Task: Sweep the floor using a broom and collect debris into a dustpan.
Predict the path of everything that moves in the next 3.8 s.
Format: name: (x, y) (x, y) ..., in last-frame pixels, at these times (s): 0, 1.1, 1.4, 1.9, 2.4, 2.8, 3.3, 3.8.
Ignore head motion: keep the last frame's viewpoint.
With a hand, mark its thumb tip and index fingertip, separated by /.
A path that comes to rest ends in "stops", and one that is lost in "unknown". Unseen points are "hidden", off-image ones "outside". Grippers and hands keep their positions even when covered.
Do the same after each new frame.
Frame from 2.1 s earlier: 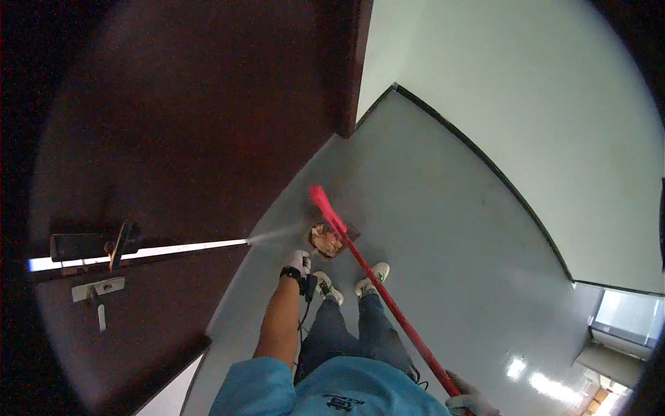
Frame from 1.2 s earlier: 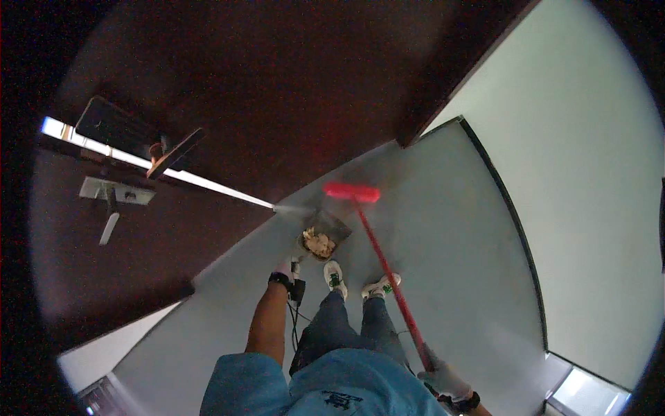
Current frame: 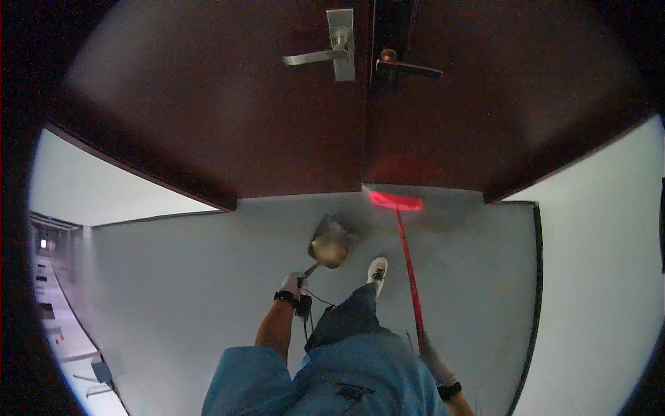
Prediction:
red broom: (406, 250) (378, 297) (351, 275) (291, 295) (231, 311) hidden hidden hidden
gray long-handled dustpan with paper scraps: (330, 243) (276, 257) (258, 250) (210, 257) (168, 288) (142, 301) (138, 331) (133, 316)
left hand: (302, 275)/(304, 280) (232, 266)/(228, 271) (212, 256)/(209, 260) (201, 267)/(203, 270) (162, 298)/(164, 293) (145, 318)/(147, 318) (139, 334)/(140, 332) (135, 324)/(135, 323)
right hand: (414, 359)/(424, 334) (343, 394)/(346, 394) (316, 347)/(320, 349) (267, 344)/(268, 346) (201, 306)/(204, 306) (154, 271)/(156, 271) (121, 257)/(123, 258) (128, 226)/(130, 227)

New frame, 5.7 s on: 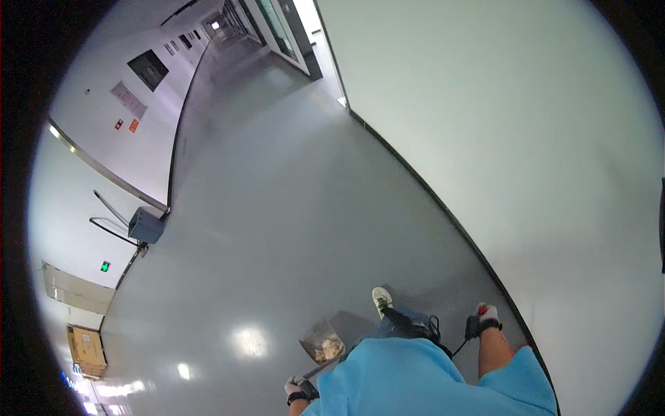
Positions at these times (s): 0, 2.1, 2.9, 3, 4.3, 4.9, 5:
red broom: (483, 310) (327, 77) (283, 100) (283, 107) (296, 112) (272, 112) (271, 109)
gray long-handled dustpan with paper scraps: (323, 343) (253, 90) (283, 80) (290, 91) (302, 91) (294, 94) (294, 94)
left hand: (297, 363)/(298, 366) (229, 95)/(227, 95) (271, 76)/(268, 75) (278, 82)/(275, 80) (287, 76)/(284, 75) (287, 84)/(284, 83) (288, 85)/(285, 83)
right hand: (501, 306)/(498, 306) (295, 93)/(293, 94) (214, 107)/(213, 112) (212, 107)/(211, 112) (242, 107)/(247, 113) (219, 104)/(224, 110) (218, 100)/(222, 106)

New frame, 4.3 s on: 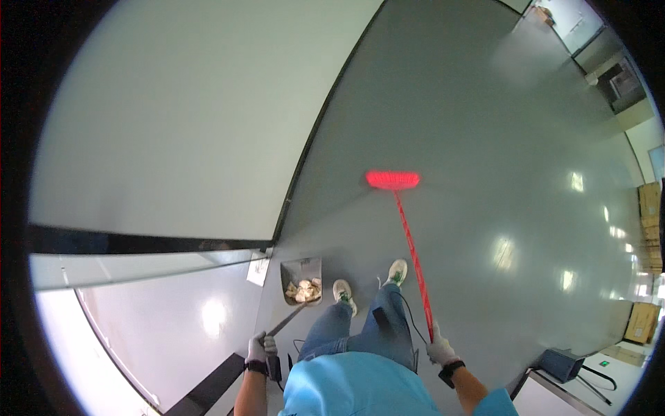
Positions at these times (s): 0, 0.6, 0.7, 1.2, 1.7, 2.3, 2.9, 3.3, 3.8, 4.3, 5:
red broom: (409, 239) (361, 322) (352, 328) (362, 331) (301, 359) (283, 358) (233, 374) (267, 369) (323, 343) (301, 317) (207, 339)
gray long-handled dustpan with paper scraps: (302, 283) (290, 308) (285, 310) (272, 330) (259, 324) (254, 331) (242, 336) (240, 340) (209, 340) (173, 309) (136, 287)
left hand: (264, 332)/(263, 340) (260, 336)/(260, 343) (258, 336)/(256, 343) (249, 349)/(248, 354) (247, 340)/(247, 344) (240, 352)/(240, 355) (232, 349)/(233, 352) (229, 360)/(230, 363) (206, 364)/(207, 367) (162, 337)/(162, 341) (115, 297)/(115, 300)
right hand: (432, 346)/(438, 326) outside/(400, 402) outside/(390, 412) (377, 410)/(386, 396) outside outside outside outside (324, 402)/(329, 399) (278, 364)/(278, 366) (187, 362)/(185, 363)

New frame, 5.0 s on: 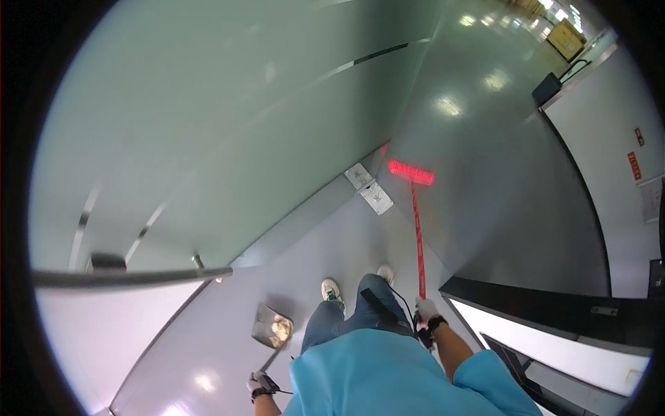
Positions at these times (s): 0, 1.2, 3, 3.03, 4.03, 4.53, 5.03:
red broom: (418, 226) (348, 274) (201, 338) (201, 339) (184, 357) (187, 369) (199, 373)
gray long-handled dustpan with paper scraps: (273, 328) (226, 327) (186, 345) (185, 345) stops
small crumpled paper ball: (218, 280) (218, 280) (218, 280) (218, 280) (171, 322) (174, 336) (174, 336)
left hand: (252, 371)/(254, 375) (189, 360)/(188, 365) (176, 353)/(175, 355) stops
right hand: (418, 298)/(416, 308) (344, 382)/(344, 387) (209, 388)/(214, 380) (210, 392)/(215, 385) outside/(199, 414) outside outside

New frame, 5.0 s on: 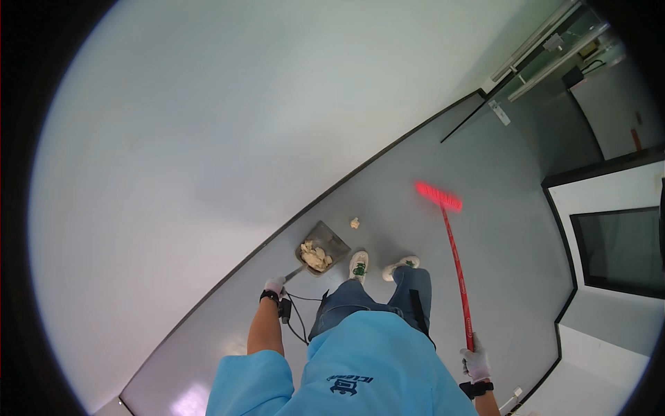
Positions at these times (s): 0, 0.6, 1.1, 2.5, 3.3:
right hand: (466, 353)/(476, 335) (468, 352)/(478, 333) (476, 345)/(484, 325) (484, 333)/(492, 316) (487, 336)/(493, 315)

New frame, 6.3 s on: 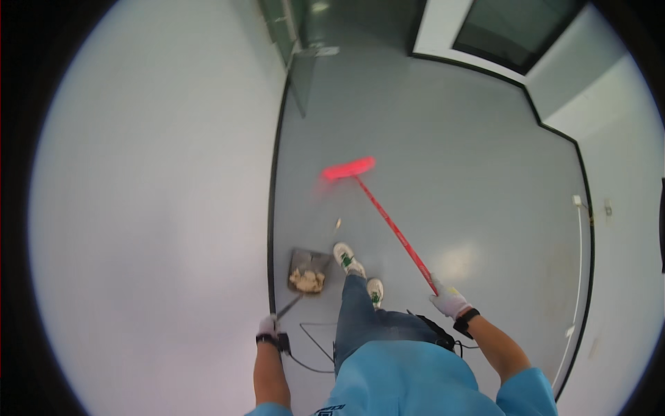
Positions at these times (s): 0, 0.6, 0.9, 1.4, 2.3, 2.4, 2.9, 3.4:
red broom: (384, 214) (338, 236) (329, 214) (311, 266) (327, 248) (340, 244) (315, 230) (310, 280)
gray long-handled dustpan with paper scraps: (309, 272) (301, 251) (292, 259) (288, 267) (283, 271) (287, 270) (286, 281) (288, 277)
left hand: (277, 317)/(277, 321) (270, 284)/(272, 288) (274, 295)/(276, 299) (277, 299)/(280, 305) (302, 334)/(305, 336) (307, 322)/(310, 324) (292, 310)/(296, 313) (290, 299)/(293, 301)
right hand: (435, 298)/(437, 278) (513, 334)/(493, 313) (431, 287)/(425, 261) (427, 317)/(419, 292) (418, 315)/(413, 290) (423, 307)/(421, 284) (378, 274)/(374, 257) (380, 318)/(371, 306)

